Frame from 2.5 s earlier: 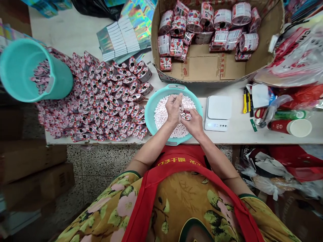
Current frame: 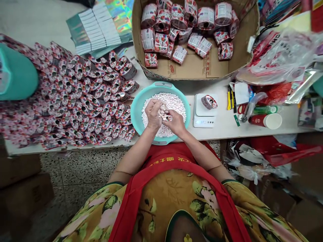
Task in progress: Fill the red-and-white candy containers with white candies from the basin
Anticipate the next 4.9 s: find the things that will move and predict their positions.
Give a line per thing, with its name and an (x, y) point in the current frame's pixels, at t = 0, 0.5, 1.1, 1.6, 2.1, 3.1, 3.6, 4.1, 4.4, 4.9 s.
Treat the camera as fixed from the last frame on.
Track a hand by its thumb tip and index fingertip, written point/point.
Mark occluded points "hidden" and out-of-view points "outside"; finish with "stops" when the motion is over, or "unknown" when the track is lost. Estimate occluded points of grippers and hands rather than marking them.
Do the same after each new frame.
red-and-white candy container: (209, 102) (209, 102) (209, 102) (209, 102) (209, 102) (136, 86) (132, 88) stops
red-and-white candy container: (167, 116) (167, 113) (168, 113) (171, 115) (188, 119) (213, 104) stops
red-and-white candy container: (204, 48) (204, 48) (204, 48) (204, 48) (204, 48) (197, 40) (187, 52) (211, 99) (190, 118) (167, 116)
left hand: (160, 100)/(160, 105) (157, 94)/(157, 103) (159, 93)/(159, 103) (156, 88)/(158, 101) (176, 103)/(178, 103) (138, 86)/(135, 88) (165, 109)/(159, 106) (168, 111)/(167, 113) (156, 105)/(159, 109) (161, 101)/(160, 104)
right hand: (162, 121)/(163, 115) (163, 118)/(163, 110) (162, 118)/(163, 111) (164, 118)/(166, 110) (185, 123)/(188, 113) (189, 46)/(193, 39) (182, 58)/(189, 49) (211, 97)/(213, 90) (187, 121)/(190, 113) (163, 122)/(163, 115)

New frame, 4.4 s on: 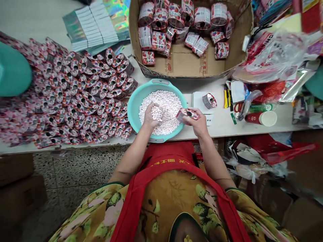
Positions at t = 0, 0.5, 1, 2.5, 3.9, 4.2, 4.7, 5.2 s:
red-and-white candy container: (187, 116) (165, 113) (166, 113) (213, 123) (225, 125) (224, 124) (225, 123) (226, 126)
left hand: (154, 101)/(157, 106) (158, 96)/(158, 100) (160, 92)/(158, 101) (210, 101)/(205, 102) (225, 79)/(221, 87) (224, 78)/(221, 87) (194, 94)/(193, 93) (192, 94)/(191, 94)
right hand: (184, 117)/(188, 109) (161, 119)/(161, 112) (160, 117)/(161, 110) (213, 124)/(216, 119) (227, 122)/(231, 120) (226, 121)/(229, 119) (228, 120)/(231, 118) (228, 123)/(233, 121)

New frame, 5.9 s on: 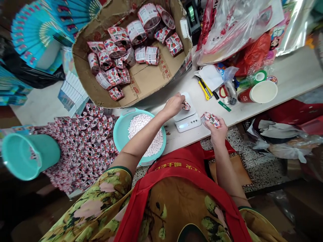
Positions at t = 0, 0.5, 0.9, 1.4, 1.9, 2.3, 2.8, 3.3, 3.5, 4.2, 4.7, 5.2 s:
red-and-white candy container: (185, 106) (185, 106) (185, 106) (183, 105) (185, 104) (107, 117) (114, 115) stops
red-and-white candy container: (211, 120) (212, 119) (213, 120) (213, 121) (207, 115) (184, 105) (182, 107) stops
red-and-white candy container: hidden hidden hidden hidden hidden hidden (146, 53) (147, 55) (143, 112) (143, 125) (139, 134) (139, 137)
left hand: (182, 105)/(184, 105) (178, 100)/(177, 98) (174, 108)/(173, 109) (188, 110)/(189, 109) (181, 109)/(181, 107) (106, 119)/(109, 121) (114, 115)/(116, 118) (157, 126)/(156, 123) (147, 133)/(147, 134) (124, 133)/(127, 135) (104, 136)/(112, 139) (117, 132)/(124, 136)
right hand: (205, 122)/(212, 115) (206, 120)/(213, 114) (206, 122)/(214, 115) (207, 123)/(214, 117) (199, 118)/(206, 111) (175, 110)/(184, 100) (145, 62)/(146, 49) (143, 62)/(143, 51) (138, 119)/(140, 104) (138, 133)/(145, 121) (136, 140)/(136, 131) (139, 143)/(137, 136)

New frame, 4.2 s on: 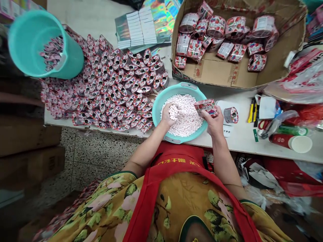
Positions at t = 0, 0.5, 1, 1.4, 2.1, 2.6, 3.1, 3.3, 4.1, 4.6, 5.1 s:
red-and-white candy container: (206, 108) (190, 113) (185, 115) (184, 114) (187, 113) (191, 114) (188, 117) (192, 118) (210, 127) (246, 145) (247, 144)
left hand: (174, 103)/(176, 106) (178, 94)/(180, 102) (186, 98)/(184, 105) (185, 96)/(183, 105) (189, 92)/(187, 101) (197, 93)/(193, 103) (178, 101)/(177, 105) (181, 104)/(180, 107) (193, 108)/(192, 108) (234, 116)/(236, 119) (233, 117)/(237, 119)
right hand: (200, 112)/(206, 106) (185, 115)/(187, 108) (182, 119)/(183, 113) (181, 118)/(183, 115) (182, 116)/(184, 110) (185, 117)/(187, 113) (187, 120)/(188, 113) (190, 120)/(191, 113) (209, 130)/(212, 122) (248, 145)/(251, 142) (249, 143)/(252, 141)

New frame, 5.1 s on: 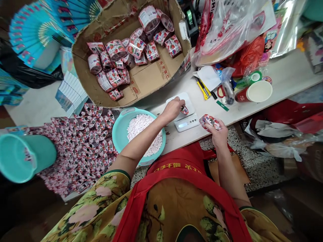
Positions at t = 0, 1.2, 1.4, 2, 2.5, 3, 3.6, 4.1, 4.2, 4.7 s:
red-and-white candy container: (184, 109) (184, 109) (184, 109) (154, 126) (150, 136) (154, 132) (109, 130) hidden hidden hidden
red-and-white candy container: (210, 122) (209, 125) (205, 117) (178, 104) (176, 106) (176, 106) (176, 106) (165, 111) (149, 127) (140, 137)
left hand: (180, 109)/(184, 109) (154, 125)/(152, 123) (172, 117)/(174, 113) (138, 119)/(147, 121) (135, 139)/(138, 133) (142, 142)/(144, 141) (108, 136)/(107, 137) (108, 132)/(116, 135) (110, 130)/(122, 133) (125, 130)/(131, 131)
right hand: (205, 125)/(211, 118) (202, 127)/(209, 120) (199, 120)/(205, 113) (164, 119)/(172, 105) (143, 146)/(148, 132) (143, 143)/(148, 132) (183, 110)/(196, 100) (162, 119)/(167, 112) (148, 131)/(152, 125) (141, 144)/(144, 134)

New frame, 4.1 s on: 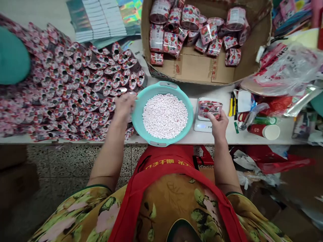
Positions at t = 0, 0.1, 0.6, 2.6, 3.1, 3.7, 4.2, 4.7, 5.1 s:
red-and-white candy container: (210, 110) (188, 115) (172, 118) (194, 105) (132, 136) (136, 134) (132, 138) (135, 130) (130, 127)
left hand: (141, 95)/(144, 102) (149, 95)/(155, 104) (164, 104)/(166, 108) (192, 112)/(193, 102) (135, 140)/(132, 134) (136, 139)/(127, 134) (136, 139)/(125, 135) (134, 131)/(120, 127) (120, 137)/(92, 141)
right hand: (206, 114)/(209, 111) (191, 118)/(193, 114) (174, 126)/(176, 118) (200, 123)/(205, 118) (158, 122)/(158, 118) (140, 127)/(142, 126) (129, 144)/(126, 141) (128, 136)/(135, 122) (122, 135)/(137, 119)

